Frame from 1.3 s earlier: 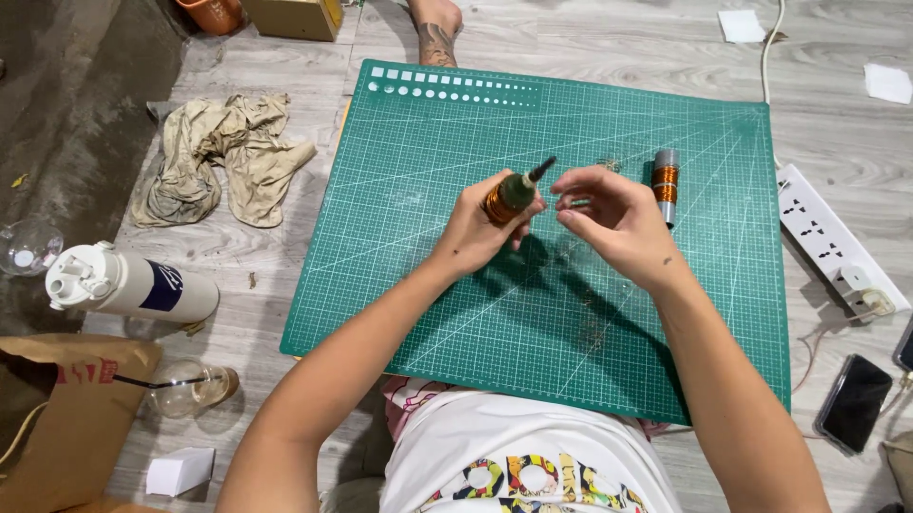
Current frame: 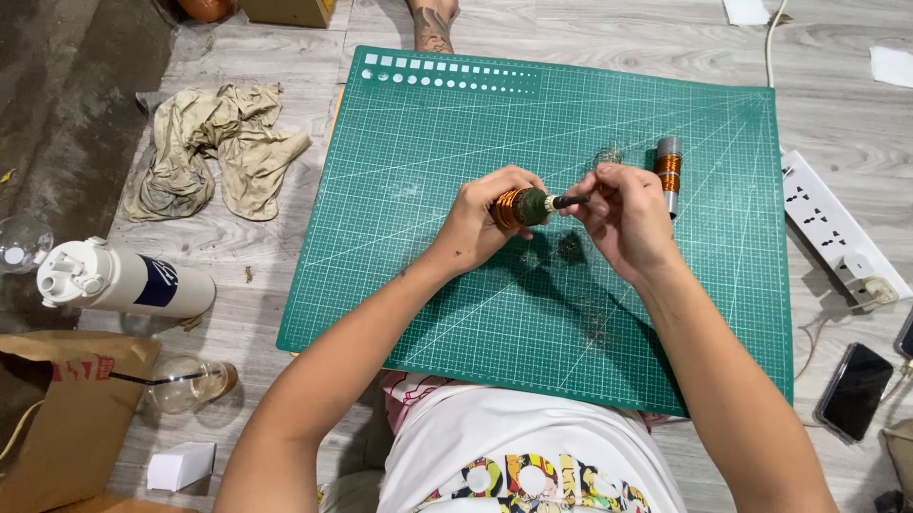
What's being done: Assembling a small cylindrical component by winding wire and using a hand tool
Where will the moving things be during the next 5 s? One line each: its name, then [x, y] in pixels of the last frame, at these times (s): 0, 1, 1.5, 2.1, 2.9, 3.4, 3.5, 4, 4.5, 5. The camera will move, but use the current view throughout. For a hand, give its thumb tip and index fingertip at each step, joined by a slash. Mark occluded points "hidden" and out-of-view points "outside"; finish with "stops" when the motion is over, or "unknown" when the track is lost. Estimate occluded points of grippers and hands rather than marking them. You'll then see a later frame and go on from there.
green cylindrical tool with copper winding and black tip: [522, 208] [500, 190] [506, 199] [502, 202] [491, 190] [498, 194] [497, 194] [503, 199] [495, 192] [489, 184]
left hand: [532, 213]/[540, 209] [548, 209]/[539, 201] [550, 215]/[542, 210] [543, 212]/[541, 205] [541, 198]/[537, 193] [540, 197]/[534, 203] stops
right hand: [598, 167]/[582, 186] [615, 168]/[610, 119] [654, 151]/[626, 164] [641, 160]/[614, 180] [644, 142]/[629, 176] [617, 180]/[617, 122] [622, 158]/[615, 126] [655, 166]/[620, 130] [647, 150]/[644, 134] [600, 174]/[594, 149]

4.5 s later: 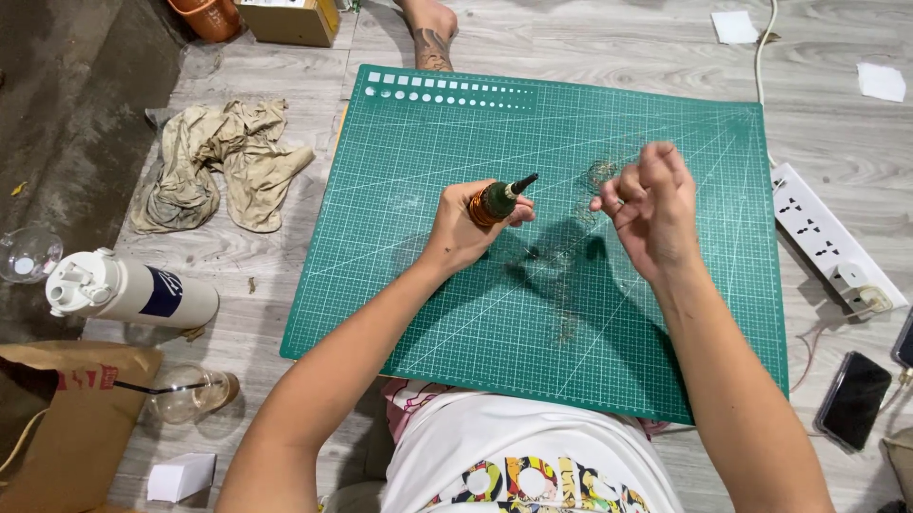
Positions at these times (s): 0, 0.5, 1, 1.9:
green cylindrical tool with copper winding and black tip: [494, 202] [488, 195] [478, 179] [478, 189]
left hand: [536, 211]/[532, 207] [532, 211]/[527, 206] [522, 197]/[498, 213] [526, 202]/[498, 215]
right hand: [639, 162]/[636, 147] [594, 185]/[588, 161] [619, 206]/[618, 224] [638, 186]/[622, 117]

